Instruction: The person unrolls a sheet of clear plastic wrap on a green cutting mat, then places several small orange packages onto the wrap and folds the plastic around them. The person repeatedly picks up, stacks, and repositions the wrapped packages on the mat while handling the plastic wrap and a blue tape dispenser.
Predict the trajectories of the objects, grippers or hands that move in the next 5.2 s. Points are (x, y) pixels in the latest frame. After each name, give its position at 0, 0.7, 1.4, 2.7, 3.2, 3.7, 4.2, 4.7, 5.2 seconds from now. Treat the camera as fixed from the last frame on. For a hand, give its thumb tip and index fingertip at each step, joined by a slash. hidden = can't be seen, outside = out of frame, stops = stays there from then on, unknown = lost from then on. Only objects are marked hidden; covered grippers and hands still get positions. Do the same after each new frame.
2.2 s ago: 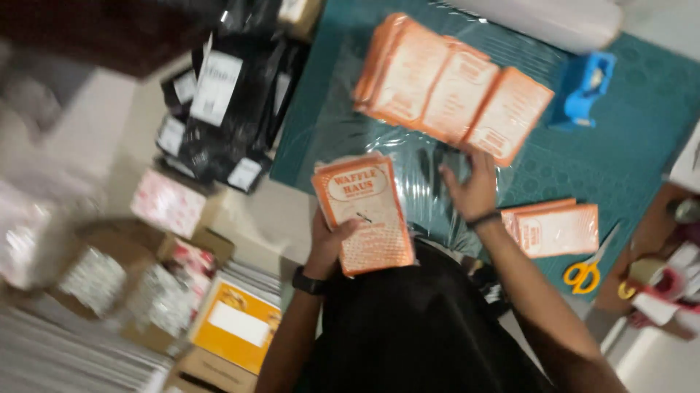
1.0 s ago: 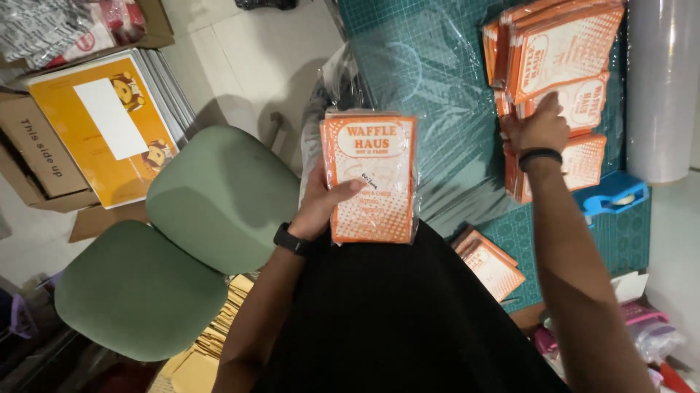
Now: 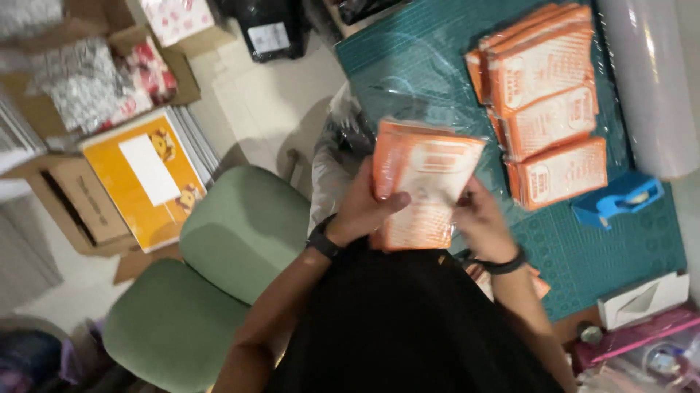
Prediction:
orange Waffle Haus packs with black mark: (407, 183) (588, 158) (570, 112) (555, 113) stops
orange Waffle Haus pack: (429, 188) (450, 136) (526, 80) (482, 168) (515, 202) (448, 165) (472, 152) (489, 169) (496, 168)
small bunch of orange packs: (514, 282) (514, 282) (514, 282) (507, 289) (517, 209) (420, 147) (441, 132) (457, 152) (461, 153)
stack of orange Waffle Haus packs: (560, 172) (560, 172) (560, 172) (560, 172) (560, 172) (557, 169) (566, 173) (564, 170) (576, 172)
left hand: (404, 193)/(389, 166) (438, 134)/(417, 118) (508, 74)/(494, 69) (459, 137)/(457, 128) (485, 198)/(486, 167) (425, 148)/(414, 130) (450, 130)/(439, 118) (460, 150)/(453, 134) (469, 143)/(459, 134)
right hand: (456, 195)/(454, 171) (584, 147)/(588, 144) (555, 119)/(604, 131) (511, 283)/(498, 294) (560, 229)/(550, 230) (520, 174)/(532, 191) (530, 180)/(548, 188) (543, 182)/(538, 187) (557, 165)/(561, 166)

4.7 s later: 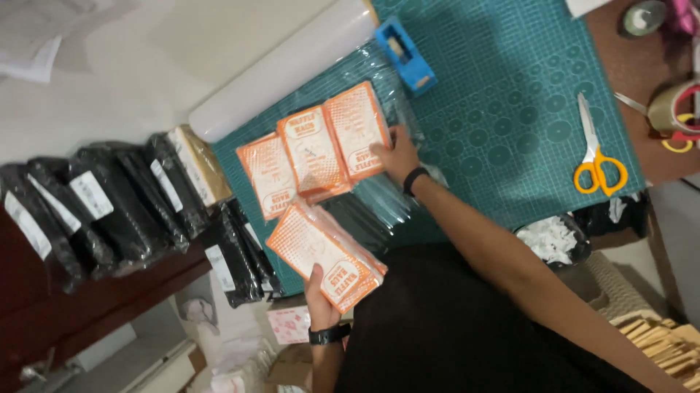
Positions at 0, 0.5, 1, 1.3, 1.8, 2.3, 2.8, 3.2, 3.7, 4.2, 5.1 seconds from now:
orange Waffle Haus packs with black mark: (313, 152) (313, 152) (313, 152) (313, 152) (313, 152) (313, 152) (313, 152) (313, 152) (300, 139) (318, 142) (295, 154)
orange Waffle Haus pack: (325, 257) (323, 259) (323, 253) (327, 243) (316, 236) (275, 249) (353, 220) (342, 202) (344, 218) (344, 208) (296, 235)
small bunch of orange packs: (329, 252) (326, 255) (326, 249) (330, 237) (364, 209) (365, 118) (352, 123) (343, 129) (332, 140) stops
stack of orange Waffle Haus packs: (359, 131) (353, 134) (357, 135) (341, 133) (341, 133) hidden hidden hidden hidden hidden hidden
left hand: (317, 267)/(318, 250) (313, 260)/(314, 253) (316, 257)/(315, 247) (321, 243)/(314, 232) (325, 226)/(309, 221) (270, 243)/(265, 240) (365, 221)/(362, 209) (361, 196)/(356, 191) (360, 209)/(354, 209) (362, 203)/(359, 200) (314, 220)/(311, 221)
right hand: (372, 147)/(384, 138) (345, 156)/(358, 129) (356, 155)/(383, 121) (352, 179)/(352, 161) (358, 202)/(362, 179) (361, 116)/(371, 96) (372, 140)/(359, 98) (351, 154)/(368, 99) (277, 115)/(294, 103) (282, 124)/(297, 107) (240, 173)/(247, 155)

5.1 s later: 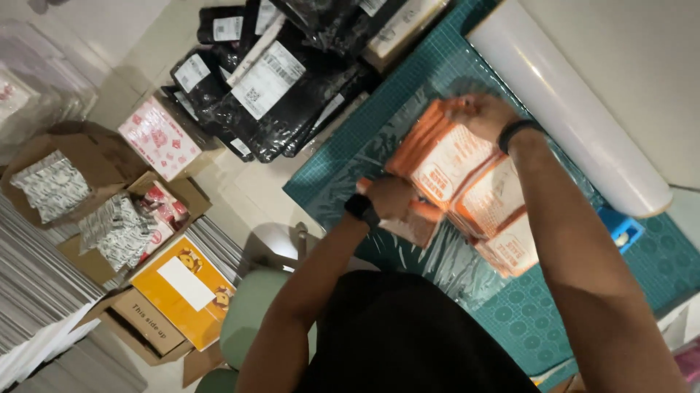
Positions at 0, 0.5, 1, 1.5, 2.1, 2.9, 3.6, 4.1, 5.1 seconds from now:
orange Waffle Haus packs with black mark: (492, 196) (492, 196) (492, 196) (492, 196) (492, 196) (505, 182) (501, 187) (489, 190) (498, 184)
orange Waffle Haus pack: (402, 216) (432, 261) (564, 347) (537, 353) (529, 339) (529, 339) (529, 339) (529, 339) (452, 295)
small bunch of orange packs: (516, 242) (516, 242) (516, 242) (516, 242) (516, 242) (540, 224) stops
tall stack of orange Waffle Haus packs: (440, 154) (450, 159) (452, 154) (455, 150) stops
left hand: (414, 219)/(405, 208) (429, 264)/(410, 244) (425, 182)/(412, 126) (411, 172)/(433, 136) (456, 152)/(440, 103) (448, 147)/(456, 112) (557, 158)/(545, 148) (558, 175)/(516, 165) (353, 218)/(359, 204)
right hand: (446, 112)/(455, 101) (512, 233)/(511, 198) (554, 340)/(563, 336) (531, 349)/(537, 347) (541, 268)/(546, 270) (539, 223)/(549, 218) (415, 239)/(414, 233) (430, 221)/(426, 226) (441, 300)/(450, 300)

